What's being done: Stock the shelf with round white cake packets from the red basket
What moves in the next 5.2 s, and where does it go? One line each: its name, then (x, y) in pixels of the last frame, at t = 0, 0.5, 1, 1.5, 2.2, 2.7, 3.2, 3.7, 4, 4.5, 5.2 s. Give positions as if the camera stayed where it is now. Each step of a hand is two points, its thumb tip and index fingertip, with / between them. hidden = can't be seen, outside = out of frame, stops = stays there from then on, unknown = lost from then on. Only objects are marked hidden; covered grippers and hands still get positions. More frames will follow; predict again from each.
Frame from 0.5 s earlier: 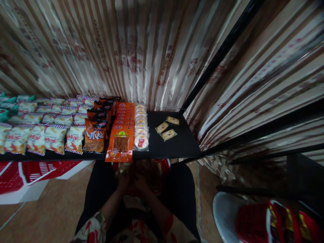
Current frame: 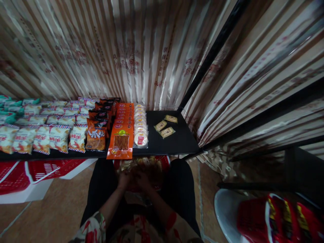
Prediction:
round white cake packet: hidden hidden (138, 173) (141, 175) (148, 179) (159, 159) (161, 148) (160, 139) (160, 131) (160, 120) (155, 111)
right hand: (137, 178)/(132, 175) (139, 175)/(138, 172) (143, 175)/(142, 169) (145, 180)/(148, 160) (148, 181)/(150, 161) (160, 161)/(166, 151) (164, 148)/(165, 145) (164, 139)/(165, 137) (164, 133)/(164, 132) (164, 121)/(163, 122) (160, 112)/(158, 114)

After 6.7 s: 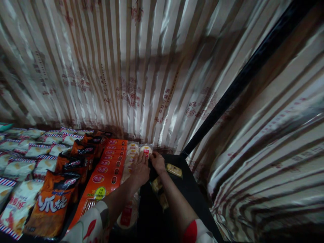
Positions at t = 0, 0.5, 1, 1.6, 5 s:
left hand: (150, 168)/(148, 158) (150, 176)/(151, 164) (152, 206)/(152, 182) (160, 241)/(159, 207) unknown
right hand: (151, 154)/(151, 153) (154, 161)/(152, 158) (155, 178)/(151, 174) (158, 195)/(158, 182) outside

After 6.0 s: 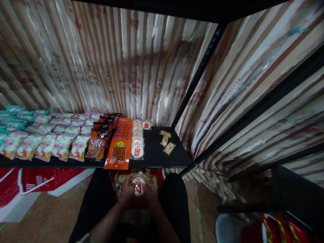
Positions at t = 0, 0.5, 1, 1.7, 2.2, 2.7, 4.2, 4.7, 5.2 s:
round white cake packet: (138, 186) (147, 180) (153, 170) (157, 156) (156, 150) (155, 144) (151, 131) (150, 128) (149, 127)
left hand: (136, 184)/(134, 175) (144, 178)/(142, 175) (146, 169)/(146, 165) (150, 159)/(152, 154) (155, 156)/(154, 150) (156, 153)/(153, 147) (153, 137)/(150, 135) (152, 135)/(151, 133) unknown
right hand: (143, 183)/(142, 184) (152, 179)/(150, 177) (157, 170)/(156, 168) (160, 158)/(159, 156) (159, 153)/(159, 152) (158, 149)/(158, 147) (155, 136)/(154, 135) (154, 133)/(153, 132) (153, 131)/(152, 130)

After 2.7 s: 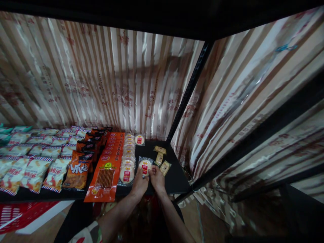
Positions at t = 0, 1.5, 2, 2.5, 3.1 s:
round white cake packet: (145, 167) (142, 150) (141, 146) (140, 143) (140, 140)
left hand: (147, 177)/(145, 168) (145, 156)/(142, 153) (144, 152)/(143, 150) unknown
right hand: (150, 171)/(150, 169) (147, 153)/(146, 152) (147, 150)/(146, 149) (146, 147)/(145, 145) (145, 145)/(145, 144)

